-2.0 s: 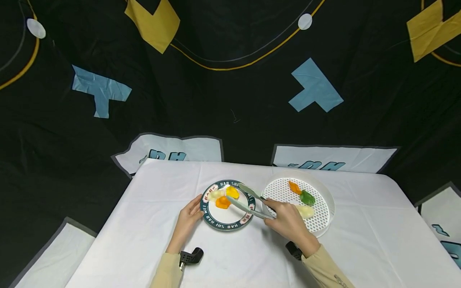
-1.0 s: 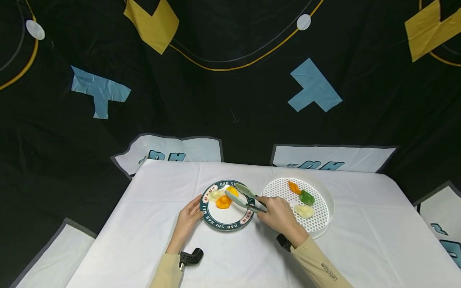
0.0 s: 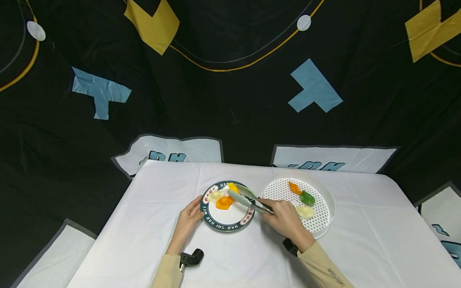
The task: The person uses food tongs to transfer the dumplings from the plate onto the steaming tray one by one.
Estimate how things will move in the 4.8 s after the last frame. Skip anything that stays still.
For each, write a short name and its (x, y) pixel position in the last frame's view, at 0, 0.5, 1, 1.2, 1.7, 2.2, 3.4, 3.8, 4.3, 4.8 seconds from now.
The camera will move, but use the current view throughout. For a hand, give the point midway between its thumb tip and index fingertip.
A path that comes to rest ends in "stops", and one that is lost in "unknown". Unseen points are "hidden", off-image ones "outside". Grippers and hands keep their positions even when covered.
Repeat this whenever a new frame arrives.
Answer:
green-tipped metal tongs: (252, 201) (260, 201) (275, 198) (281, 198) (294, 199) (303, 201) (303, 204) (301, 204) (290, 202) (266, 211)
yellow dumpling: (233, 188) (239, 184) (255, 180) (260, 179) (274, 178) (283, 181) (284, 188) (279, 191) stops
right hand: (257, 206) (265, 206) (280, 206) (286, 206) (299, 207) (307, 209) (308, 210) (306, 210) (294, 209) (270, 216)

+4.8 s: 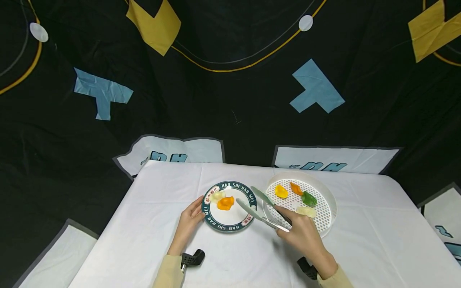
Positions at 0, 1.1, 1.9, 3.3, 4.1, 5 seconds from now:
green-tipped metal tongs: (267, 212) (239, 215) (239, 214) (246, 212) (268, 208) (303, 211)
orange dumpling: (225, 203) (225, 203) (225, 203) (230, 198) (250, 193) (285, 192)
right hand: (271, 217) (247, 219) (246, 219) (252, 216) (274, 214) (307, 218)

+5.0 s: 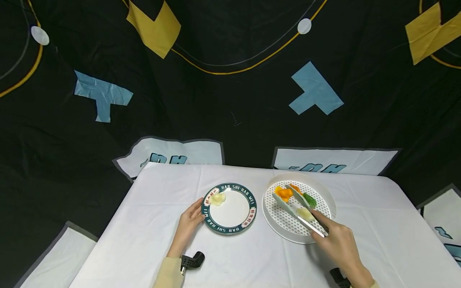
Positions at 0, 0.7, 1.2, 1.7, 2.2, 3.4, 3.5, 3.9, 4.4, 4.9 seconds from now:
green-tipped metal tongs: (303, 213) (311, 217) (311, 217) (311, 216) (304, 212) (263, 206) (258, 206) (241, 211) (235, 213) (231, 212)
orange dumpling: (285, 194) (295, 196) (295, 200) (292, 203) (289, 201) stops
right hand: (307, 219) (317, 221) (316, 222) (315, 222) (309, 219) (268, 212) (264, 212) (248, 216) (242, 218) (237, 216)

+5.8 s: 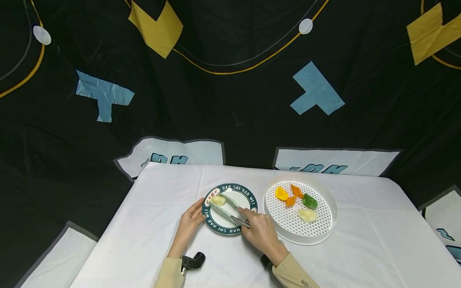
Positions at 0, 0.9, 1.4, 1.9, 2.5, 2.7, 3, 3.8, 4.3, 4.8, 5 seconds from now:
green-tipped metal tongs: (232, 212) (239, 211) (253, 208) (273, 210) (292, 214) (297, 215) (302, 218) (310, 225) stops
pale white dumpling: (218, 201) (222, 198) (236, 194) (256, 192) (275, 195) (279, 196) (284, 199) (290, 208) (291, 211) (294, 217) (294, 217)
right hand: (237, 216) (243, 214) (259, 214) (279, 216) (297, 221) (301, 223) (306, 225) (313, 230) (314, 232) stops

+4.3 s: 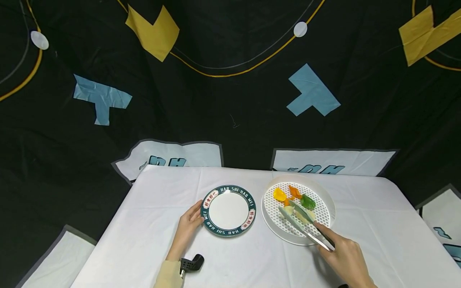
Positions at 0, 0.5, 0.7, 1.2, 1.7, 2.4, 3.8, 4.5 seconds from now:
green-tipped metal tongs: (308, 226) (310, 227) (310, 227) (308, 224) (292, 212) (263, 213) (243, 226) hidden
right hand: (312, 232) (315, 233) (314, 234) (312, 231) (296, 221) (266, 223) (246, 235) unknown

